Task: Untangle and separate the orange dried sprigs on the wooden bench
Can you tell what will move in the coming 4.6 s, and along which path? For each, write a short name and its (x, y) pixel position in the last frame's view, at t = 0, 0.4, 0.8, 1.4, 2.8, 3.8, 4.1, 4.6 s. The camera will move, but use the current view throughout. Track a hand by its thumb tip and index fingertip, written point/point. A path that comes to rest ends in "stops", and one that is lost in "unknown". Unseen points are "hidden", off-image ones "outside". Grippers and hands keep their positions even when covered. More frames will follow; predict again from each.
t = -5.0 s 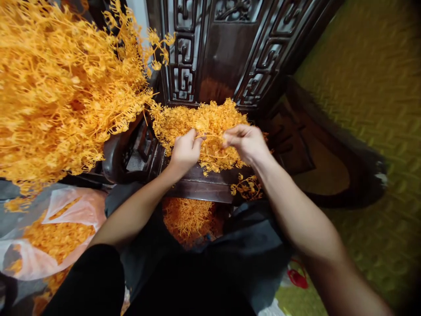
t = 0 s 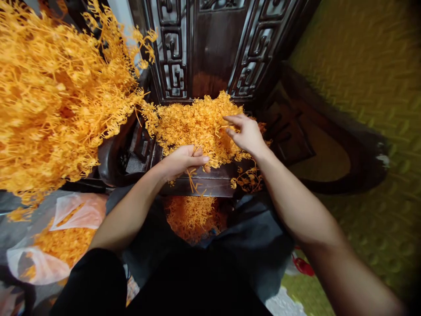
thin orange dried sprig: (193, 171) (198, 167) (200, 172) (208, 211) hidden hidden hidden hidden
branching orange dried sprig: (248, 180) (248, 180) (248, 180) (248, 180) (245, 182) (245, 187) (201, 171) (215, 166)
left hand: (214, 160)/(194, 159) (211, 149)/(191, 154) (211, 165)/(193, 157) (200, 219)/(202, 212) (206, 133)/(202, 115) (199, 137)/(196, 112) (169, 127)/(182, 108) (223, 157)/(219, 139)
right hand: (227, 130)/(221, 120) (205, 155)/(204, 150) (213, 158)/(214, 153) (236, 180)/(236, 176) (244, 168)/(253, 165) (230, 152)/(219, 144) (214, 159)/(217, 155) (219, 140)/(220, 143)

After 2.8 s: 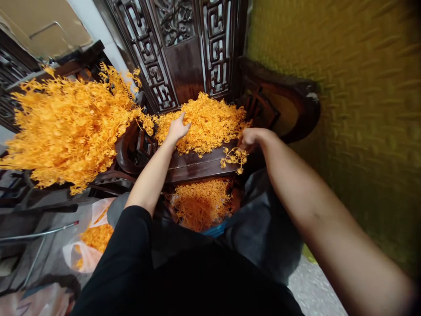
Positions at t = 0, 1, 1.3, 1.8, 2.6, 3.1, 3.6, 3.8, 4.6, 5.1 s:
branching orange dried sprig: (235, 157) (214, 145) (185, 145) (193, 138) (192, 143) (197, 147) (204, 150) (206, 141) (194, 132) (196, 126)
left hand: (190, 124)/(185, 113) (178, 122)/(172, 107) (152, 116)/(157, 103) (196, 130)/(191, 120) (194, 128)/(193, 137) (180, 137)/(183, 133) (202, 150)/(197, 123) (200, 152)/(202, 121) (197, 132)/(196, 128) (201, 126)/(200, 119)
right hand: (228, 144)/(236, 139) (191, 120)/(188, 120) (185, 130)/(191, 130) (182, 114)/(185, 118) (189, 102)/(194, 109) (183, 106)/(188, 115) (194, 102)/(194, 108) (201, 93)/(200, 99) (187, 107)/(193, 114) (195, 101)/(198, 112)

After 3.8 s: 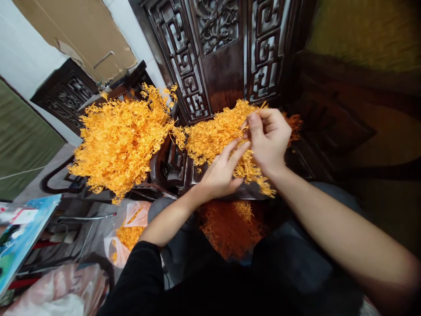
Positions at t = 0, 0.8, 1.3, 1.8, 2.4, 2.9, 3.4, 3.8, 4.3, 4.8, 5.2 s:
branching orange dried sprig: (251, 167) (232, 151) (236, 144) (242, 151) (242, 162) (218, 171) (203, 168) (235, 159) (268, 77) (203, 162) (205, 165)
left hand: (240, 178)/(247, 143) (237, 152)/(235, 147) (242, 145)/(241, 136) (252, 151)/(245, 157) (256, 160)/(245, 162) (233, 160)/(220, 163) (216, 150)/(222, 160) unknown
right hand: (253, 114)/(247, 118) (228, 127)/(234, 132) (239, 118)/(240, 129) (246, 120)/(252, 124) (260, 104)/(267, 114) (263, 128)/(260, 119) (245, 157)/(235, 155) (266, 149)/(255, 145) (232, 118)/(244, 129) (201, 168)/(216, 174) (207, 168)/(220, 177)

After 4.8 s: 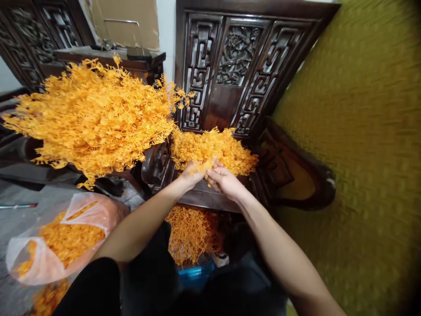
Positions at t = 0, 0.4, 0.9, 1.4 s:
branching orange dried sprig: (205, 167) (208, 170) (193, 186) (193, 183)
right hand: (205, 171)/(211, 180) (210, 173)/(214, 184) (215, 150)/(217, 157) (226, 144)/(235, 137)

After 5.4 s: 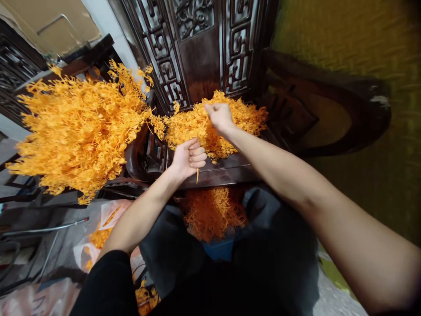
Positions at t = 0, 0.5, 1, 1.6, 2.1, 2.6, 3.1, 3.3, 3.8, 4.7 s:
branching orange dried sprig: (197, 167) (182, 169) (182, 170) (185, 174) (187, 184) (182, 187) (181, 186) (185, 182) (185, 175) (174, 179)
left hand: (197, 142)/(188, 153) (183, 154)/(175, 169) (182, 152)/(175, 167) (181, 152)/(175, 171) (197, 157)/(187, 169) (202, 163)/(187, 174) (194, 161)/(183, 169) (196, 156)/(186, 164) (193, 146)/(184, 156) (185, 151)/(175, 165)
right hand: (209, 96)/(218, 111) (236, 99)/(237, 108) (238, 105)/(236, 108) (208, 110)/(214, 112) (221, 106)/(220, 102) (201, 158)/(199, 160) (240, 110)/(238, 107) (236, 117)/(232, 113) (222, 115)/(222, 110) (219, 115)/(219, 113)

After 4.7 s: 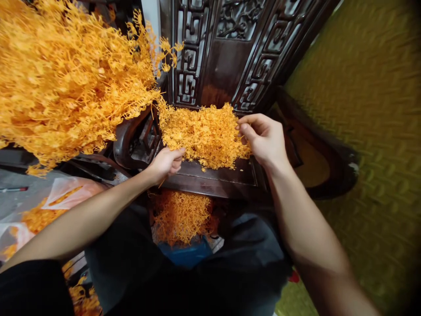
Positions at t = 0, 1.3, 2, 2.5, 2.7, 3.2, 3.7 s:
branching orange dried sprig: (167, 175) (189, 166) (189, 163) (191, 162) (190, 163) (195, 168) (200, 177)
wiry orange dried sprig: hidden (206, 163) (207, 164) (206, 160) (210, 165) (213, 175) (216, 180)
left hand: (187, 149)/(172, 160) (192, 172)/(184, 176) (192, 163)/(186, 173) (194, 162)/(185, 170) (195, 164)/(182, 171) (203, 174)/(187, 182) (209, 183)/(196, 190)
right hand: (237, 125)/(236, 124) (200, 141)/(208, 145) unknown

